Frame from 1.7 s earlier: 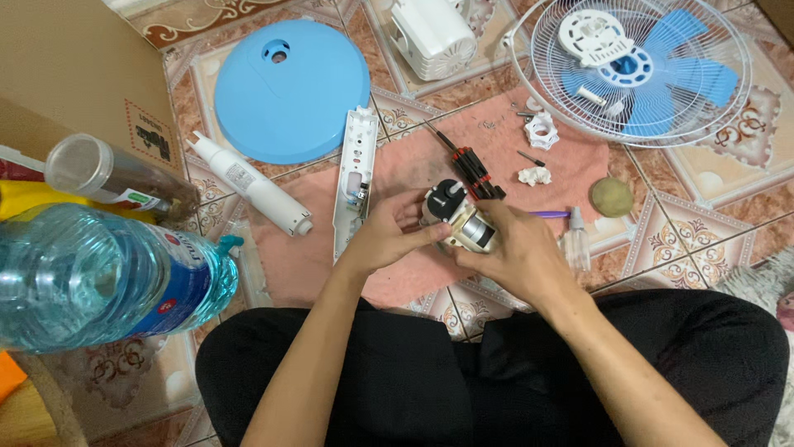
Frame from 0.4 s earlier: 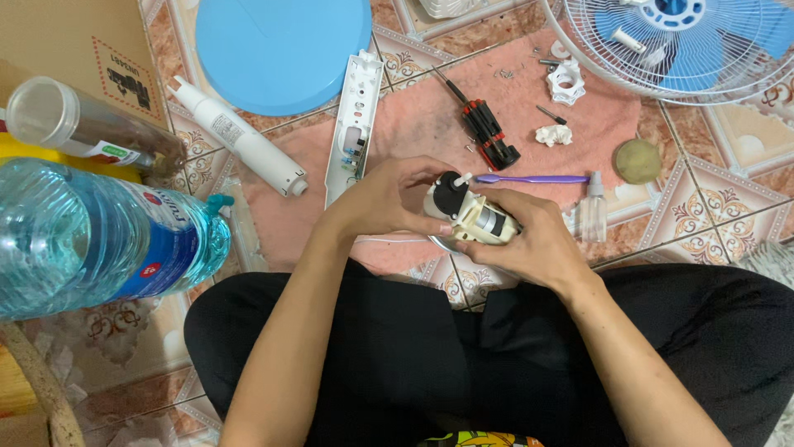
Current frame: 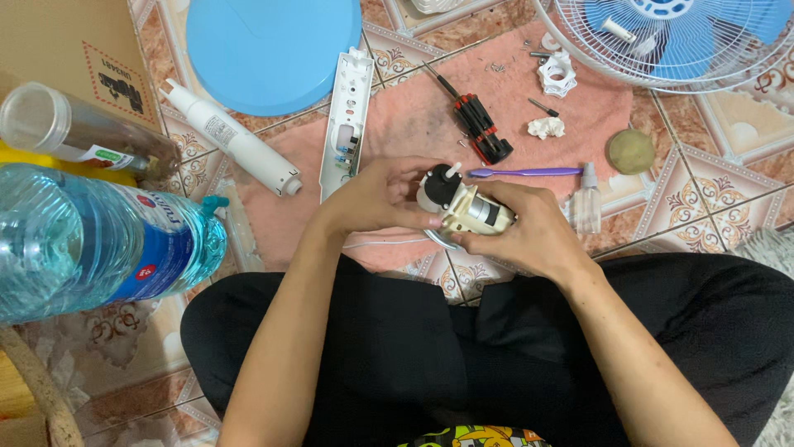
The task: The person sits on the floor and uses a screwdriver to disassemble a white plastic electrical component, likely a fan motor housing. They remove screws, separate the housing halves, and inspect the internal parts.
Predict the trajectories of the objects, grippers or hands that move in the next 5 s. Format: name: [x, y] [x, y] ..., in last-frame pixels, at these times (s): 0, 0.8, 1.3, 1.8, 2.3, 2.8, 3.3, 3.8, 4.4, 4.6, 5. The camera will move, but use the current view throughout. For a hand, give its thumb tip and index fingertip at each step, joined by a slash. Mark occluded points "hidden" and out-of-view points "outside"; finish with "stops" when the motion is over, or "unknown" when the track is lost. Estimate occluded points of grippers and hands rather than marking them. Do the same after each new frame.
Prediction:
cream fan motor housing: [480, 212] [485, 213] [487, 212] [488, 216] [486, 219] [486, 221] [490, 219] [491, 217] [488, 208] [492, 203] [496, 204]
black and white gearbox: [439, 187] [438, 183] [439, 179] [443, 189] [443, 191] [442, 195] [444, 187] [440, 183] [443, 173] [444, 168] [449, 168]
left hand: [442, 229]/[452, 170] [442, 221]/[447, 148] [441, 219]/[445, 149] [443, 232]/[454, 168] [442, 234]/[452, 170] [442, 239]/[455, 174] [445, 226]/[455, 157] [437, 222]/[447, 150] [447, 211]/[445, 140] [452, 209]/[444, 134] [456, 208]/[443, 131]
right hand: [457, 240]/[467, 189] [462, 240]/[470, 189] [462, 237]/[474, 185] [465, 244]/[472, 189] [462, 247]/[468, 192] [462, 250]/[465, 195] [467, 247]/[473, 188] [465, 244]/[478, 179] [471, 235]/[489, 178] [472, 231]/[496, 173] [476, 231]/[496, 174]

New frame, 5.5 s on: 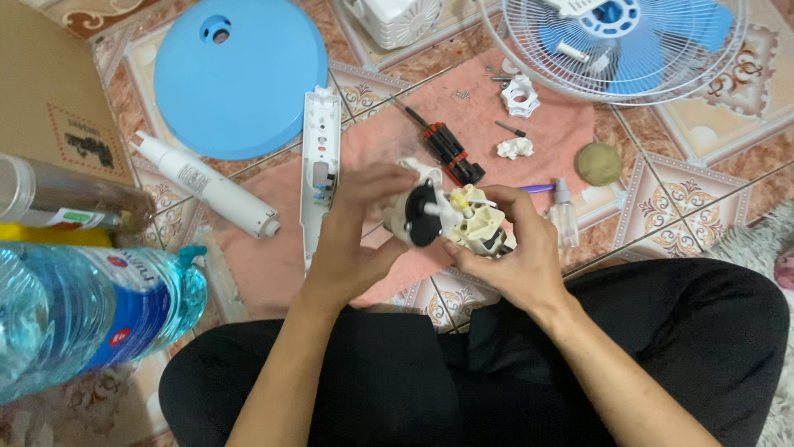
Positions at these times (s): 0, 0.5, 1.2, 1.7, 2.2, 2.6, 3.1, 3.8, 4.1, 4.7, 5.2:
cream fan motor housing: [476, 222] [507, 228] [510, 231] [502, 232] [498, 230] [461, 237] [426, 244] [380, 249] [351, 250] [382, 246] [393, 240]
black and white gearbox: [419, 214] [469, 291] [464, 295] [441, 291] [419, 290] [339, 238] [276, 223] [248, 180] [244, 174] [252, 181] [261, 180]
left hand: [430, 233]/[411, 177] [452, 280]/[464, 311] [436, 296]/[434, 320] [416, 288]/[408, 317] [347, 289]/[350, 293] [379, 196]/[290, 242] [338, 190]/[220, 228] [298, 165]/[203, 183] [290, 163]/[210, 177] [304, 164]/[210, 179] [314, 165]/[214, 182]
right hand: [447, 251]/[480, 190] [467, 251]/[519, 191] [474, 260]/[522, 197] [468, 258]/[521, 195] [470, 258]/[517, 192] [427, 259]/[476, 187] [395, 308]/[448, 205] [455, 296]/[416, 220] [435, 302]/[394, 220] [471, 288]/[411, 211] [456, 279]/[419, 213]

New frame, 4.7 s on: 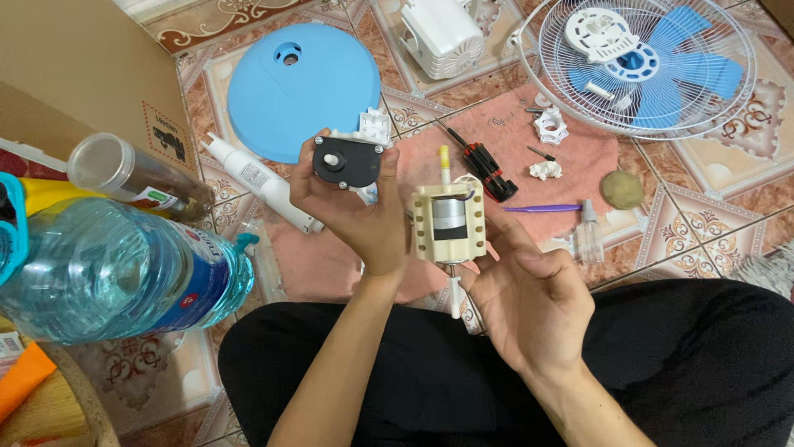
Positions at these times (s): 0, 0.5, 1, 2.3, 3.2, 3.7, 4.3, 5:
cream fan motor housing: [449, 222] [455, 222] [473, 242] [530, 216] [504, 205] [532, 211] [519, 229] [468, 239]
black and white gearbox: [346, 161] [354, 161] [394, 179] [419, 179] [450, 186] [471, 183] [472, 195] [458, 211]
left hand: [388, 152]/[315, 156] [395, 155]/[321, 158] [414, 170]/[356, 166] [429, 224]/[442, 158] [439, 202]/[469, 164] [467, 205]/[476, 176] [481, 216]/[470, 174] [460, 244]/[462, 182]
right hand: [527, 257]/[473, 197] [511, 255]/[477, 202] [519, 261]/[491, 211] [511, 242]/[516, 187] [489, 192]/[565, 237] [536, 194]/[524, 220] [525, 209]/[497, 204] [443, 268]/[446, 224]

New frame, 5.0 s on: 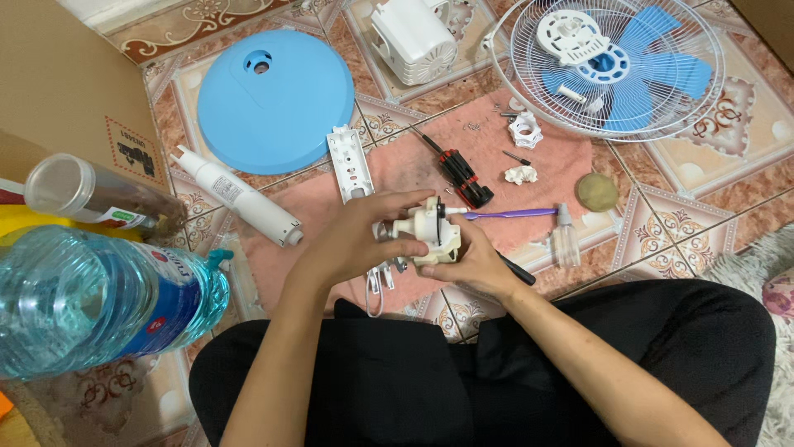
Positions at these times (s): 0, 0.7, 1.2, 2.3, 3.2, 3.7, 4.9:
black and white gearbox: [427, 225] [437, 235] [441, 239] [444, 244] [433, 243] stops
black-handled screwdriver: [515, 268] hidden hidden [541, 220] [453, 255] hidden [445, 257]
left hand: [429, 259]/[431, 194] [440, 265]/[444, 209] [434, 275]/[430, 223] [439, 271]/[442, 227] [436, 275]/[435, 225] [436, 275]/[436, 226] [442, 274]/[434, 229]
right hand: [418, 278]/[422, 233] [430, 276]/[427, 239] [435, 279]/[432, 241] [571, 232]/[553, 212] [482, 258]/[477, 271] [455, 258]/[472, 260] [467, 256]/[454, 262]

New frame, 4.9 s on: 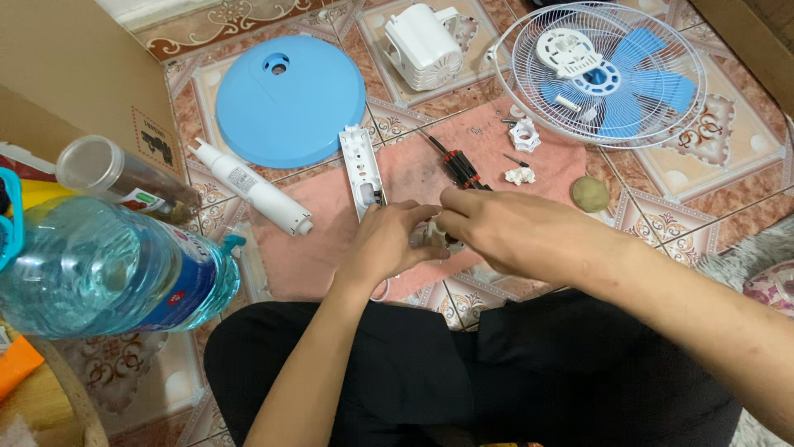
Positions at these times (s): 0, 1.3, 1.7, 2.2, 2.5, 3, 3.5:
right hand: [473, 232]/[461, 240] [479, 229]/[476, 242] [489, 224]/[479, 237] [485, 234]/[480, 232] [469, 243]/[464, 228] [493, 227]/[474, 230] [471, 244]/[472, 231]

